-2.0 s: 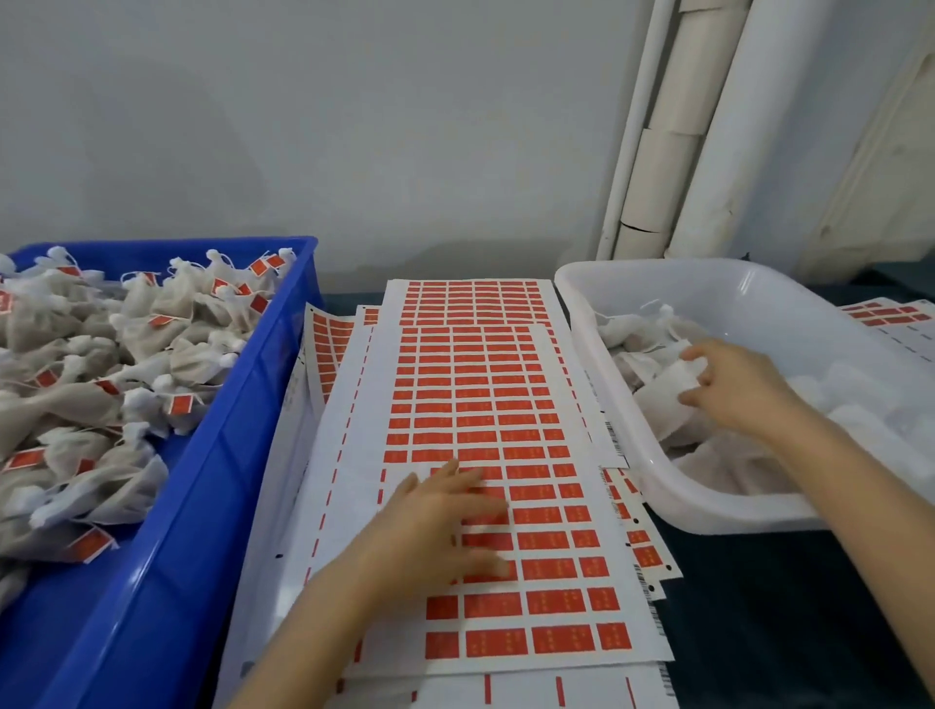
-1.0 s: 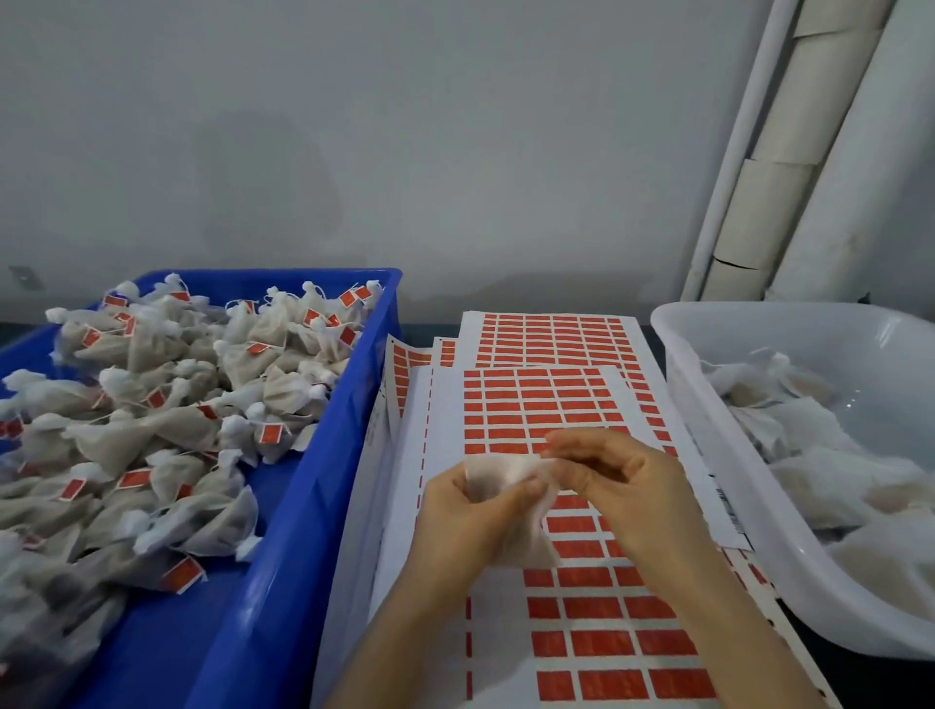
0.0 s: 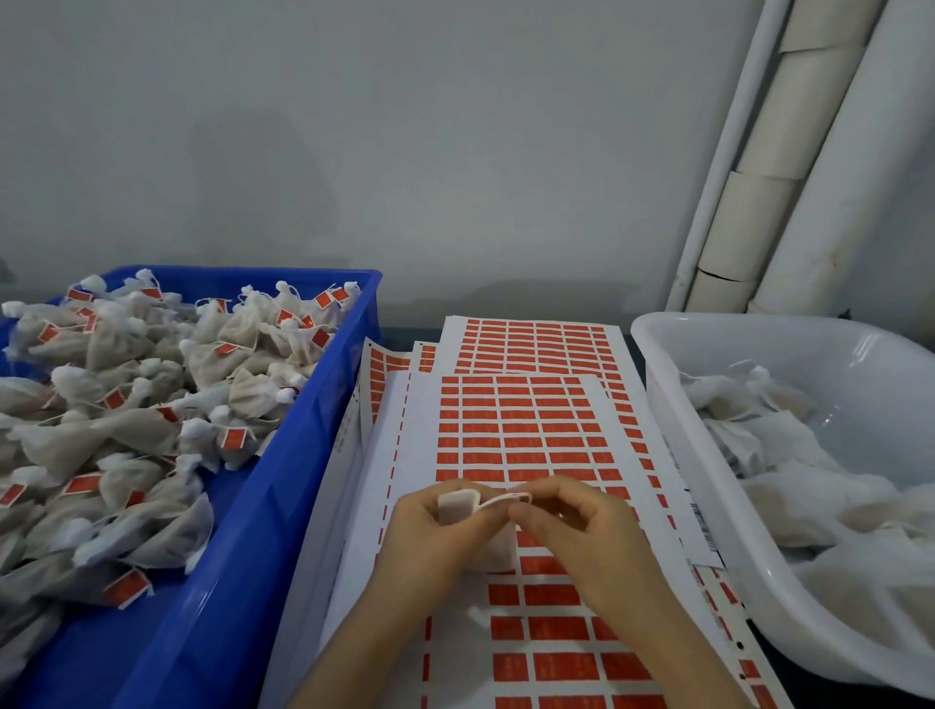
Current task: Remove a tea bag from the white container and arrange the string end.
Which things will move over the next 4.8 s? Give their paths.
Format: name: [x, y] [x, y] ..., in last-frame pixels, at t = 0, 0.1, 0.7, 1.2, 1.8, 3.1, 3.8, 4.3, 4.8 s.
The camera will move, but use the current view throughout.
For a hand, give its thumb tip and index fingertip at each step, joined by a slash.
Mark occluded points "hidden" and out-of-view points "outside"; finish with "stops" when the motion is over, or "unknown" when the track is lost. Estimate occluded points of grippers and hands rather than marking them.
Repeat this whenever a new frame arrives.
white drawstring tea bag: [485, 531] [485, 530] [512, 552] [504, 559] [500, 561] [496, 532] [490, 528] [499, 527] [500, 535]
left hand: [511, 493]/[503, 493] [513, 487]/[498, 494] [537, 513]/[536, 514] [542, 509]/[546, 516] [528, 503]/[534, 513] [511, 540]/[520, 537] [497, 509]/[502, 482] [513, 499]/[511, 470] [506, 493]/[509, 494]
right hand: [505, 500]/[509, 496] [519, 489]/[518, 494] [591, 460]/[582, 471] [602, 452]/[590, 466] [526, 503]/[524, 479] [500, 562]/[501, 548] [487, 551]/[484, 538] [487, 524]/[482, 501] [492, 512]/[491, 520]

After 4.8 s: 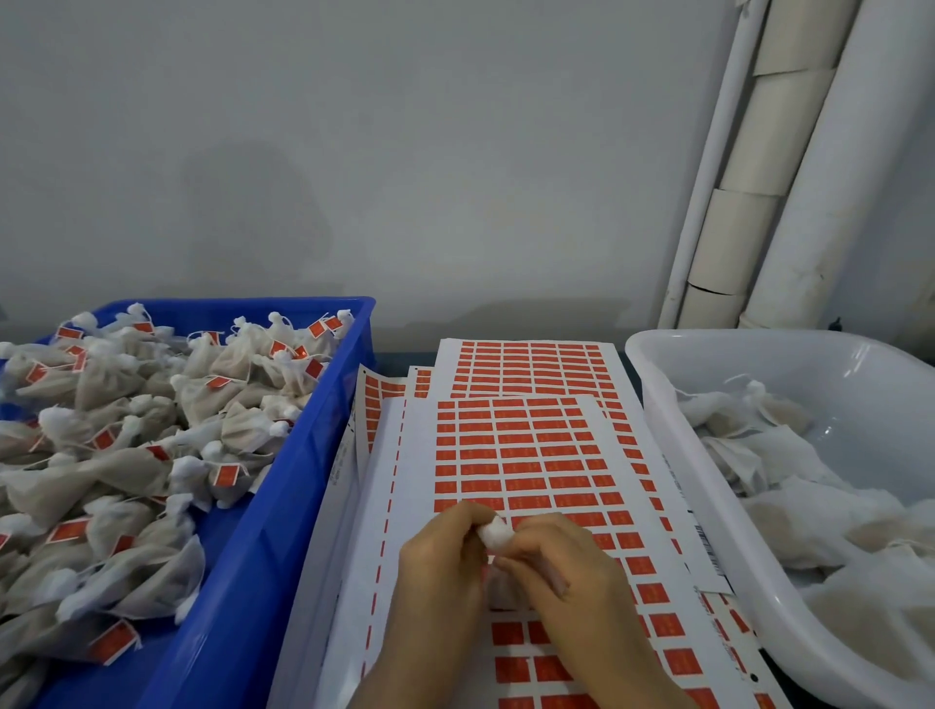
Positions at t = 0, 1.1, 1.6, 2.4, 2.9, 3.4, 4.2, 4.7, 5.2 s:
white drawstring tea bag: [501, 570] [506, 587] [518, 593] [528, 620] [501, 597] [509, 617] [508, 599] [505, 598] [494, 604]
left hand: [506, 524]/[509, 525] [499, 510]/[518, 523] [505, 522]/[522, 546] [520, 555]/[537, 563] [495, 507]/[504, 502] [524, 525]/[533, 541] [540, 551]/[532, 529] [531, 561]/[522, 533] [534, 560]/[527, 531]
right hand: [493, 546]/[491, 554] [511, 547]/[494, 537] [520, 540]/[505, 545] [521, 523]/[509, 534] [496, 545]/[502, 499] [516, 530]/[517, 531] [588, 493]/[589, 515] [601, 489]/[599, 508] [594, 489]/[579, 501]

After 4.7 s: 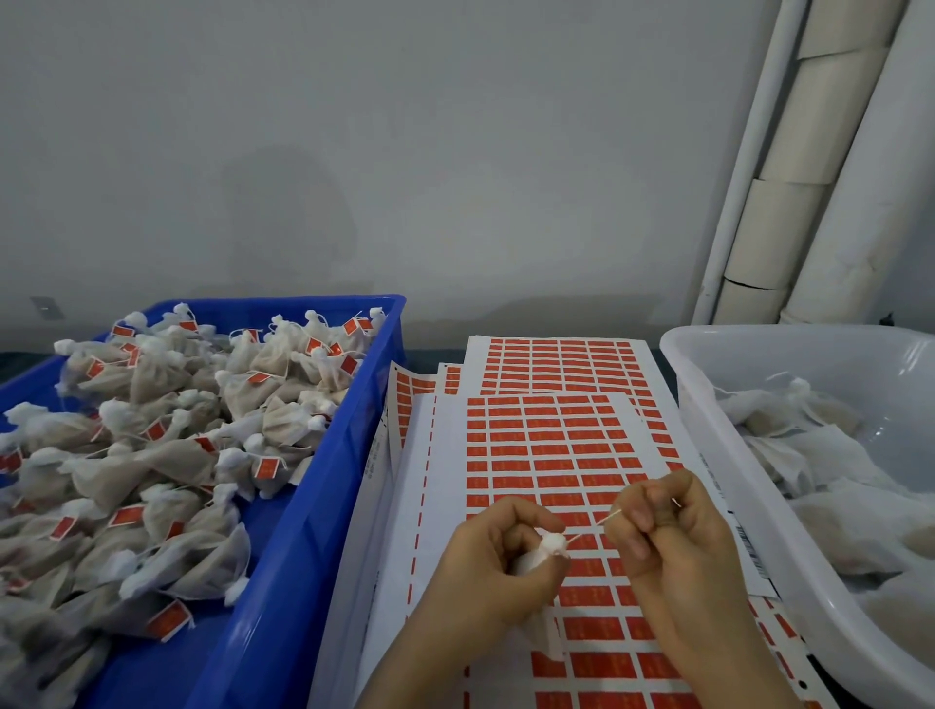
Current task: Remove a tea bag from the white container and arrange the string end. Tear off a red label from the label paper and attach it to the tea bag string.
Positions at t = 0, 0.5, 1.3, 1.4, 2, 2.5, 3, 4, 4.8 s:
white drawstring tea bag: [542, 592] [531, 597] [416, 586] [421, 578] [396, 619] [422, 611] stops
small red label: hidden hidden [522, 565] [522, 565] [522, 565] [522, 565] [503, 536] [488, 540] [476, 551]
left hand: [568, 557]/[558, 528] [570, 555]/[564, 526] [394, 514]/[424, 499] [392, 508]/[414, 504] [475, 529]/[457, 524] [494, 543]/[482, 489] [492, 538]/[479, 487] [488, 544]/[475, 493] [483, 540]/[475, 481]
right hand: [639, 485]/[638, 505] [633, 485]/[617, 497] [470, 607]/[534, 483] [472, 603]/[541, 482] [515, 576]/[555, 475] [487, 588]/[496, 503] [486, 554]/[497, 530] [501, 523]/[504, 514] [489, 544]/[495, 534]

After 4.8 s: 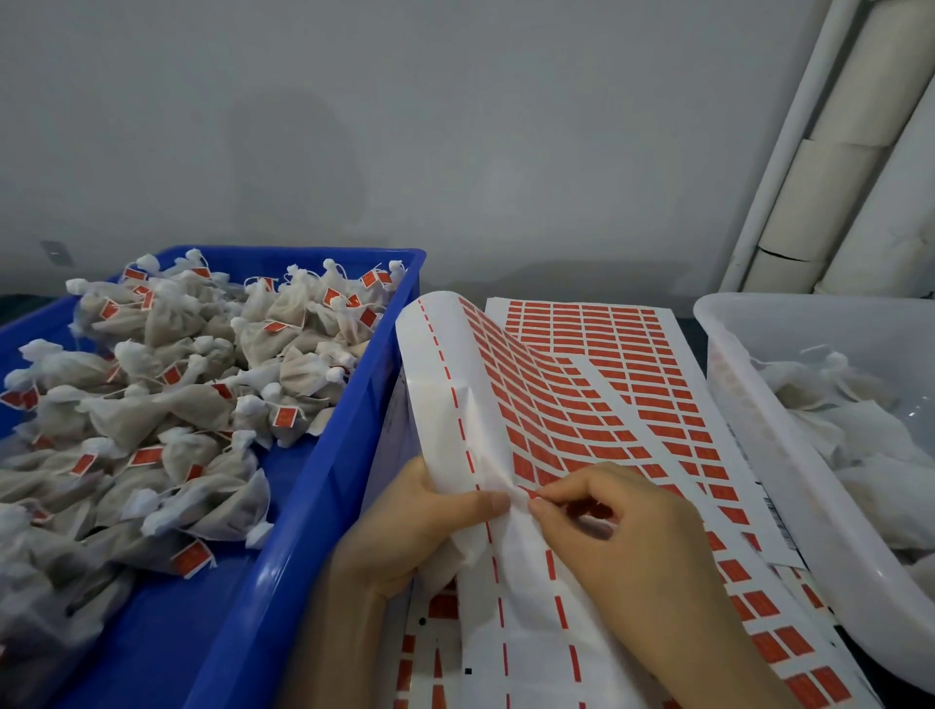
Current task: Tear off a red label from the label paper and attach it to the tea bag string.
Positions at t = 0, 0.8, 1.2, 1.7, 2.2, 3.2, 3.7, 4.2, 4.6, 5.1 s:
white drawstring tea bag: [441, 566] [432, 556] [427, 542] [467, 498] [517, 547] [527, 565] [529, 561] [525, 572] [535, 552] [528, 550]
small red label: [541, 497] [552, 481] [614, 475] [618, 426] [582, 412] [553, 441] [559, 434] [567, 446] [557, 412] [553, 420]
left hand: [513, 496]/[502, 438] [493, 456]/[491, 437] [411, 431]/[430, 428] [466, 405]/[443, 359] [538, 433]/[556, 420] [540, 445]/[558, 423] [543, 450]/[560, 439] [573, 467]/[538, 422] [566, 461]/[574, 428] [562, 454]/[577, 432]
right hand: [519, 500]/[527, 490] [556, 455]/[566, 476] [622, 465]/[621, 464] [605, 429]/[629, 423] [602, 435]/[591, 380] [546, 456]/[577, 403] [569, 445]/[576, 413] [560, 449]/[570, 460] [563, 428]/[571, 444] [552, 416]/[570, 394]

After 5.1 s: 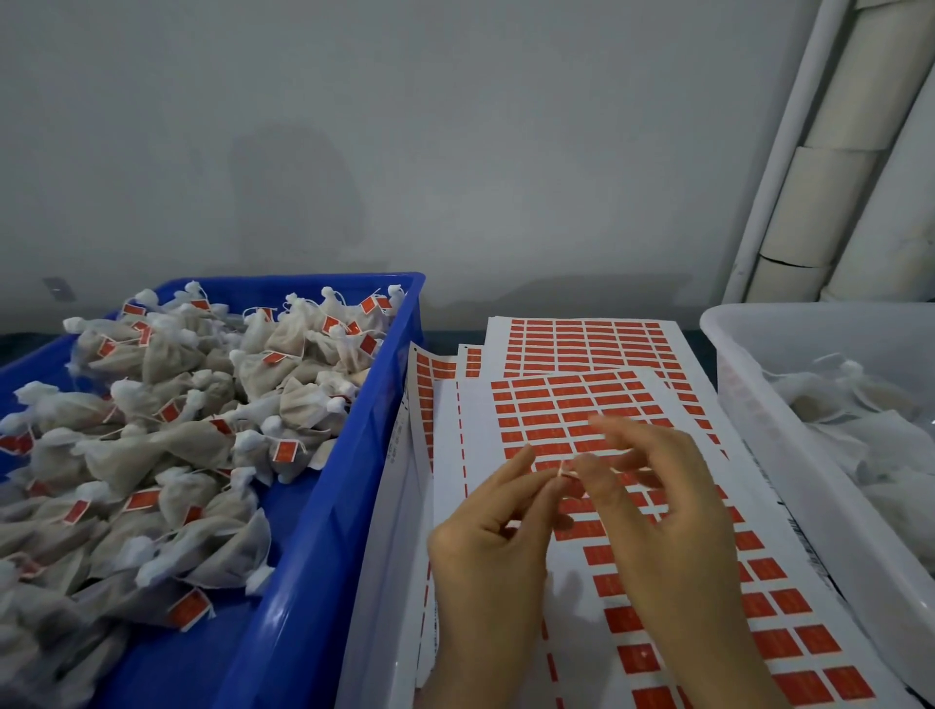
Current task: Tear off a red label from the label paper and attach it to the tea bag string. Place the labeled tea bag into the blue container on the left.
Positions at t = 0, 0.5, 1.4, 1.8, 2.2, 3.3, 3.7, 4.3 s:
white drawstring tea bag: [543, 593] [535, 589] [552, 605] [563, 607] [545, 602] [357, 428] hidden hidden
small red label: [567, 475] [562, 472] [559, 479] [558, 488] [561, 474] [300, 288] hidden hidden
left hand: [574, 488]/[590, 464] [527, 473]/[503, 493] [550, 469]/[551, 473] [560, 480]/[563, 479] [544, 466]/[553, 463] [277, 278]/[274, 285] unknown
right hand: [562, 449]/[580, 423] [543, 465]/[536, 458] [580, 477]/[568, 466] [571, 480]/[562, 481] [603, 467]/[579, 462] [557, 506]/[541, 501] [565, 496]/[547, 493] [605, 469]/[582, 464]

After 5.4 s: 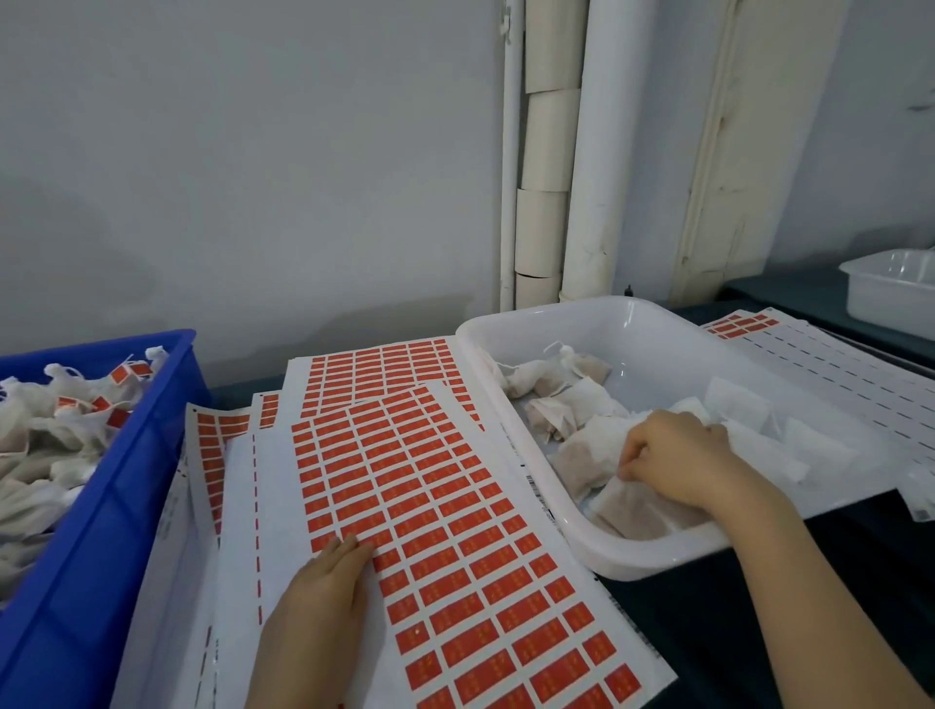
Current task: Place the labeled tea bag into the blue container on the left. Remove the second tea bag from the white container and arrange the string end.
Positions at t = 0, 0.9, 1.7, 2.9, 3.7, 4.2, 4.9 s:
white drawstring tea bag: [650, 500] [652, 459] [343, 543] [341, 547] [321, 558] [319, 543] [321, 553]
left hand: [381, 558]/[368, 510] [381, 560]/[371, 516] [371, 505]/[364, 499] [354, 501]/[366, 483] [351, 506]/[333, 480] [333, 506]/[338, 482] [304, 502]/[333, 531]
right hand: [620, 463]/[619, 475] [625, 433]/[612, 412] [315, 483]/[319, 483] [378, 434]/[362, 453] [371, 439]/[354, 433] [337, 503]/[333, 495] [322, 519]/[324, 508]

